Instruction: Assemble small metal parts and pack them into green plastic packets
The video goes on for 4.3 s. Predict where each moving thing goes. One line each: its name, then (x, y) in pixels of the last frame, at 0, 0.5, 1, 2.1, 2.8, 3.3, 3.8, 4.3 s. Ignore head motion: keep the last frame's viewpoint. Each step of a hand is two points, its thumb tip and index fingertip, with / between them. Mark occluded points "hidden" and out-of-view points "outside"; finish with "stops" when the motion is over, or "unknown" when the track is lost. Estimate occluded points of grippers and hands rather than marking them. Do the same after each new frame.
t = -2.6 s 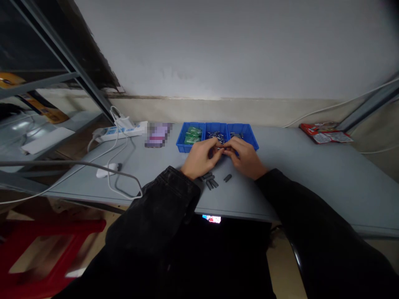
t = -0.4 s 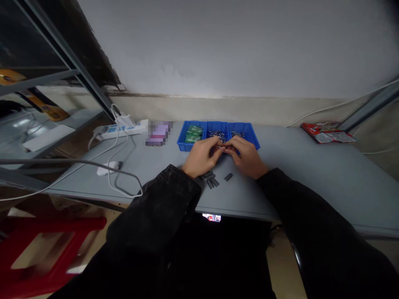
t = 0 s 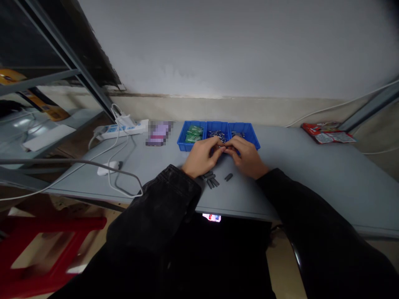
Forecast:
small metal part: (223, 146) (224, 146) (225, 145) (225, 138) (221, 136) (243, 129) hidden hidden
small dark metal part: hidden hidden hidden (216, 159) (216, 159) (216, 159) (220, 158) (221, 144)
left hand: (224, 149)/(222, 151) (224, 148)/(222, 151) (225, 147)/(225, 148) (225, 141)/(224, 142) (220, 139)/(219, 139) (218, 160)/(218, 154) (223, 165)/(224, 158) (224, 148)/(218, 144)
right hand: (226, 149)/(223, 149) (226, 149)/(223, 149) (227, 147)/(224, 150) (228, 139)/(224, 141) (223, 136)/(220, 137) (246, 129)/(243, 129) (243, 126)/(239, 127) (222, 142)/(223, 147)

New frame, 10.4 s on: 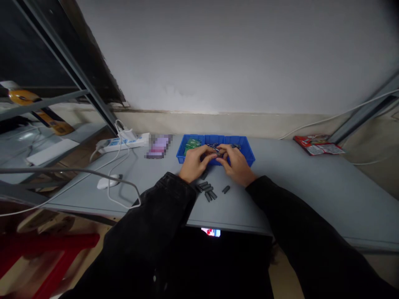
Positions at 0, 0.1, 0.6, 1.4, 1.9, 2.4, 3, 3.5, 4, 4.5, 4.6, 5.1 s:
small dark metal part: (218, 154) (219, 155) (219, 154) (220, 152) (242, 146) hidden hidden hidden hidden hidden hidden hidden
small dark metal part: (226, 189) (226, 189) (226, 189) (226, 189) (226, 189) (225, 182) (219, 156) stops
left hand: (217, 155)/(216, 154) (217, 156)/(217, 155) (218, 156)/(217, 155) (218, 156)/(217, 151) (231, 197)/(232, 183) (227, 185)/(231, 185) (220, 160)/(217, 158) (219, 159)/(222, 154) (219, 157)/(214, 155) stops
right hand: (218, 158)/(217, 150) (219, 157)/(218, 155) (219, 156)/(217, 158) (224, 151)/(221, 152) (245, 141)/(242, 138) (234, 147)/(230, 145) (220, 156)/(219, 159) (220, 154)/(222, 160) (217, 158)/(217, 158) (219, 157)/(217, 153) (220, 156)/(218, 155) (220, 156)/(218, 157)

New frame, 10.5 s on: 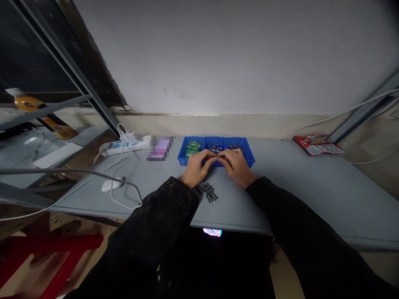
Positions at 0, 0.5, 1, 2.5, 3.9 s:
small dark metal part: (218, 156) (220, 155) (240, 144) hidden hidden
small dark metal part: hidden (206, 177) (208, 173) (215, 161) (218, 159)
left hand: (217, 158)/(216, 159) (217, 158)/(217, 156) (215, 171)/(213, 171) (218, 164)/(213, 162) (218, 162)/(216, 157)
right hand: (219, 159)/(217, 159) (223, 155)/(222, 159) (242, 144)/(240, 143) (218, 162)/(218, 161) (221, 159)/(218, 157)

